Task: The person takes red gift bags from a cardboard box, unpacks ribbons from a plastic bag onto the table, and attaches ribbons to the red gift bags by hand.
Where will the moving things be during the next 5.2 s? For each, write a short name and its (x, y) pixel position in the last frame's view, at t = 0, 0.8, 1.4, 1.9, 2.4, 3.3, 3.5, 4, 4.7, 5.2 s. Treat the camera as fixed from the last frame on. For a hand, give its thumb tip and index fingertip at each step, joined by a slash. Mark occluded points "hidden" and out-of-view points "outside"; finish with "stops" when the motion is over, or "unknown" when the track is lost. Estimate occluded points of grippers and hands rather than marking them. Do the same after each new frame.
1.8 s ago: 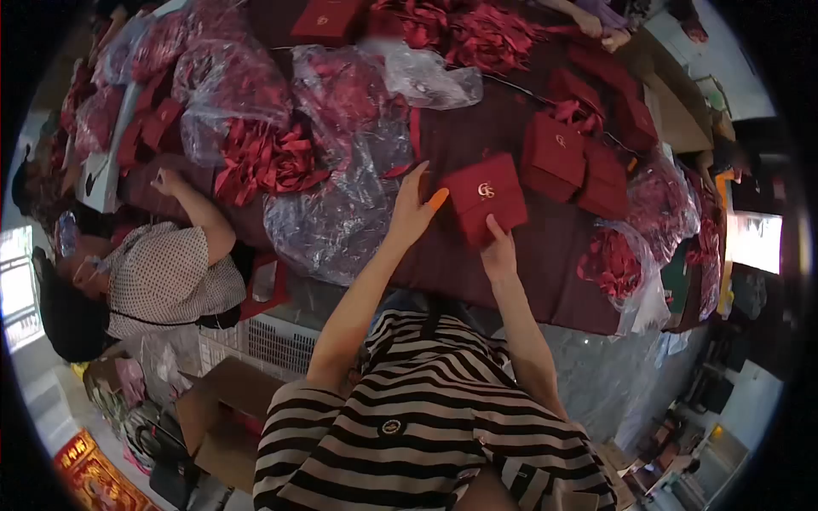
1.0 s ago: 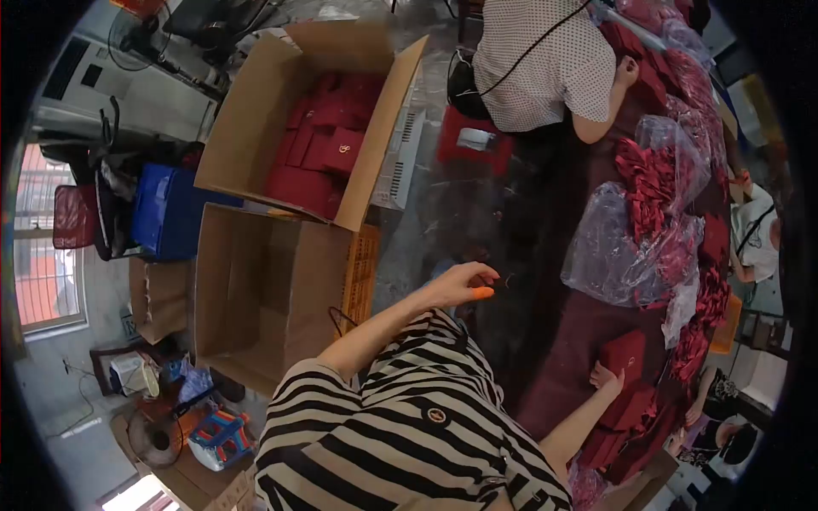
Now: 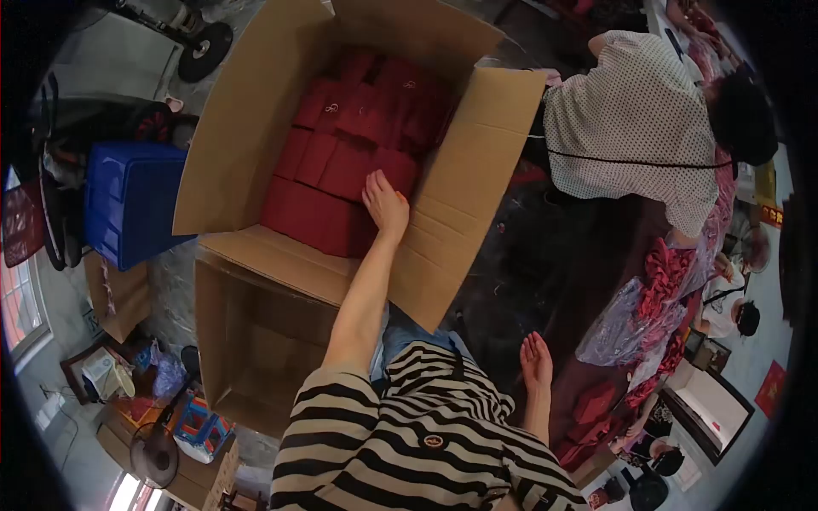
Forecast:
stack of red gift bags: (594, 402) (594, 402) (594, 402) (594, 402) (594, 402) (594, 402) (594, 402) (588, 399) (586, 401) (582, 420)
small bunch of red gift bags: hidden hidden hidden (383, 203) (468, 274) (553, 433) (571, 435) (591, 398) hidden hidden
left hand: (394, 192)/(378, 169) (400, 206)/(398, 187) (397, 203)/(397, 193) (380, 194)/(378, 179) (439, 271)/(454, 222) (563, 433)/(571, 441) (581, 425)/(595, 429) (591, 393)/(606, 373) (592, 398)/(602, 386) (582, 418)/(596, 415)
right hand: (540, 341)/(535, 332) (531, 323)/(526, 316) (524, 328)/(519, 322) (515, 327)/(511, 320) (548, 357)/(539, 335) (537, 429)/(542, 431) (559, 440)/(561, 444) (578, 407)/(579, 416) (577, 405)/(573, 411) (566, 419)/(572, 426)

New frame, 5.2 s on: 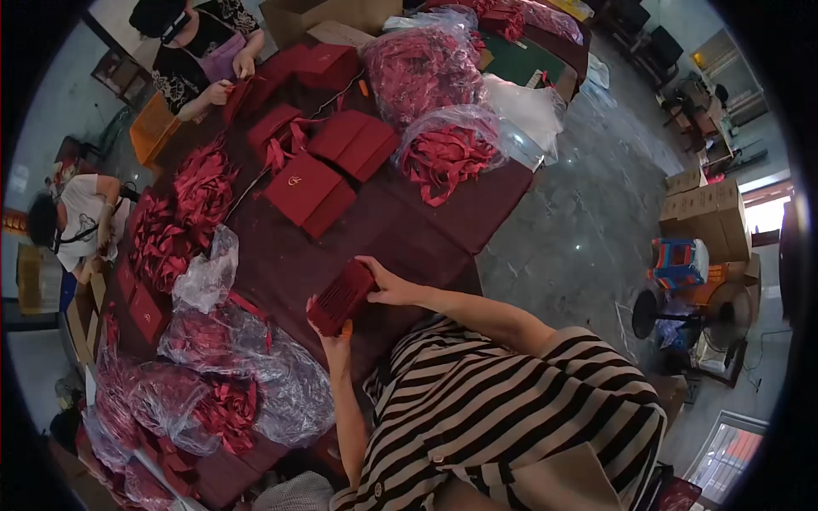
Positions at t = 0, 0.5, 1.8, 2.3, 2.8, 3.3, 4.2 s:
stack of red gift bags: (341, 296) (327, 296) (285, 308) (280, 290) (323, 294) (339, 292) (345, 277)
dark wooden stool: (468, 277) (468, 277) (467, 280) (502, 301) (510, 310) (522, 304) hidden
left hand: (346, 318)/(313, 299) (317, 313)/(302, 299) (294, 338)/(282, 319) (289, 322)/(279, 305) (308, 302)/(306, 296) (327, 302)/(301, 298) (403, 201)/(392, 190)
right hand: (367, 300)/(351, 259) (333, 291)/(345, 261) (470, 253)/(466, 270) (517, 305)/(507, 314) (518, 320)/(521, 325) (513, 241)/(507, 233) (435, 126)/(433, 111)

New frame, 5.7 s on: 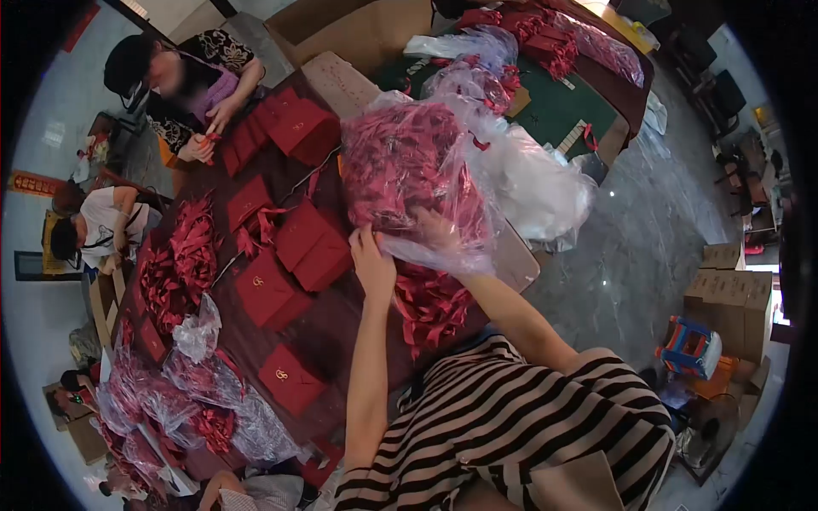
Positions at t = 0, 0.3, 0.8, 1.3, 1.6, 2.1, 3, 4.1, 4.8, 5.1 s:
clear plastic bag of ribbons: (415, 179) (416, 188) (417, 206) (414, 191) (416, 197) (410, 179) (415, 166) (413, 178) (401, 181) (401, 163)
pile of red ribbons: (431, 300) (425, 309) (427, 313) (427, 313) (427, 313) (424, 280) (416, 246) (415, 232) stops
left hand: (379, 235)/(370, 224) (367, 223)/(366, 219) (381, 279)/(358, 269) (385, 260)/(363, 256) (382, 266)/(360, 264) (375, 244)/(385, 237) (351, 208)/(368, 200) (387, 238)/(382, 234) (381, 249)/(361, 234) (363, 209)/(356, 195)
right hand: (415, 236)/(411, 212) (421, 282)/(412, 250) (465, 315)/(463, 269) (485, 232)/(475, 231) (497, 260)/(496, 251) (463, 217)/(453, 216) (476, 230)/(475, 226) (441, 129)/(453, 121) (448, 161)/(450, 137) (465, 185)/(457, 171)

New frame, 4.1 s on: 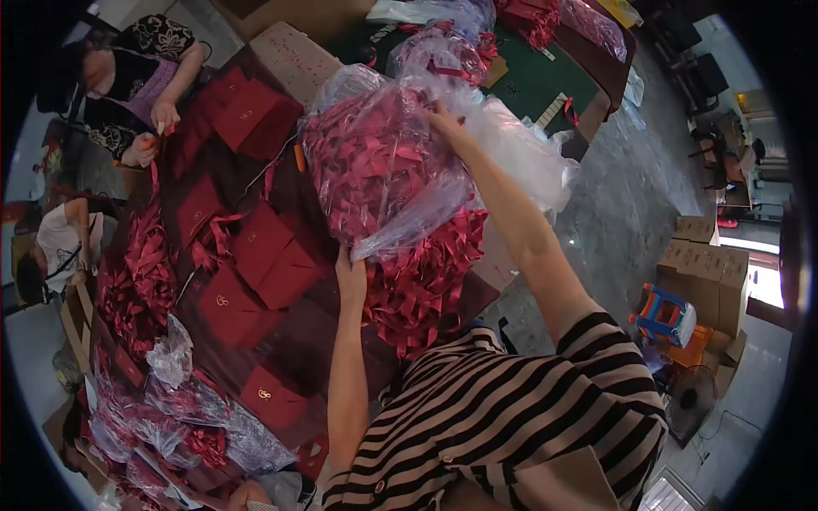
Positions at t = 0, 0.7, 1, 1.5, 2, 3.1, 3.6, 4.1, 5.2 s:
stack of red gift bags: (274, 397) (274, 397) (274, 397) (274, 397) (274, 397) (274, 397) (274, 397) (277, 383) (289, 387)
clear plastic bag of ribbons: (383, 166) (372, 177) (371, 154) (363, 142) (363, 164) stops
pile of red ribbons: (422, 281) (422, 281) (422, 281) (422, 281) (415, 278) (403, 282) (396, 280) stops
single red ribbon: hidden hidden hidden hidden hidden hidden hidden (321, 382) (339, 376)
left hand: (359, 240)/(352, 232) (354, 258)/(329, 243) (329, 214)/(319, 195) (317, 195)/(305, 191) (352, 282)/(338, 263) (390, 356)/(375, 337) (305, 406)/(293, 400) (260, 390)/(244, 385) (301, 389)/(273, 386)
right hand: (416, 110)/(428, 98) (430, 155)/(432, 125) (449, 180)/(439, 164) (406, 159)/(402, 145) (476, 231)/(472, 215) (438, 325)/(438, 320) (412, 335)/(404, 325) (289, 375)/(298, 351) (343, 366)/(329, 366)

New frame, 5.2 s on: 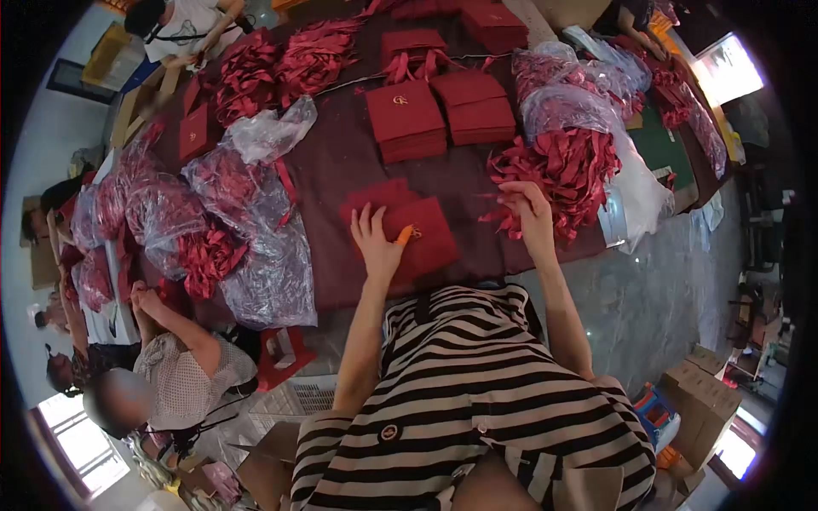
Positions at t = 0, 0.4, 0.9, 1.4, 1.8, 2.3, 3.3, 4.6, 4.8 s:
stack of red gift bags: (390, 224) (388, 218) (398, 203) stops
single red ribbon: (501, 204) (485, 213) (470, 222) (452, 219) (464, 219) (462, 215) (461, 214) (466, 226) (466, 225)
single red gift bag: (422, 238) (419, 246) (416, 244) (428, 252) (428, 257) (440, 256) (436, 264) stops
left hand: (406, 230)/(382, 208) (402, 231)/(354, 221) (392, 214)/(350, 201) (423, 238)/(418, 214) (436, 240)/(424, 216) (440, 236)/(434, 219) (437, 235)/(441, 222) (453, 236)/(456, 233) (456, 238)/(459, 237)
right hand: (513, 196)/(503, 187) (460, 232)/(452, 220) (464, 201)/(457, 193) (453, 237)/(449, 231) (481, 214)/(478, 211) (466, 244)/(465, 237) (457, 241)/(464, 235) (464, 250)/(470, 242) (464, 251)/(471, 241)

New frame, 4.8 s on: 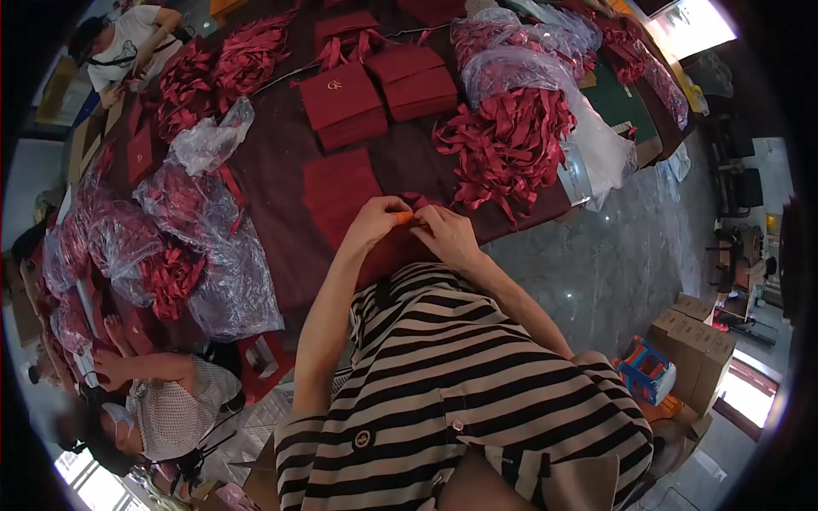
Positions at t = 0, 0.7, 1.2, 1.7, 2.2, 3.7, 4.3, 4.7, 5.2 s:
single red ribbon: (415, 202) (437, 224) (464, 213) (499, 208) (429, 201) (443, 227) (452, 237) (447, 237) (460, 184)
single red gift bag: (394, 247) (414, 237) (419, 233) (435, 235) (395, 247) (421, 237) (429, 242) (428, 240) (433, 232)
left hand: (407, 217)/(411, 216) (398, 229)/(396, 212) (390, 229)/(393, 208) (409, 226)/(418, 207) (392, 225)/(397, 205) (408, 228)/(404, 215) (421, 234)/(396, 211) (422, 240)/(411, 203) (411, 242)/(425, 199)
right hand: (416, 228)/(422, 217) (464, 244)/(447, 210) (521, 243)/(507, 220) (560, 195)/(545, 192) (412, 224)/(418, 222) (410, 196)/(412, 188) (426, 230)/(425, 224) (437, 220)/(435, 219) (488, 151)/(479, 150)

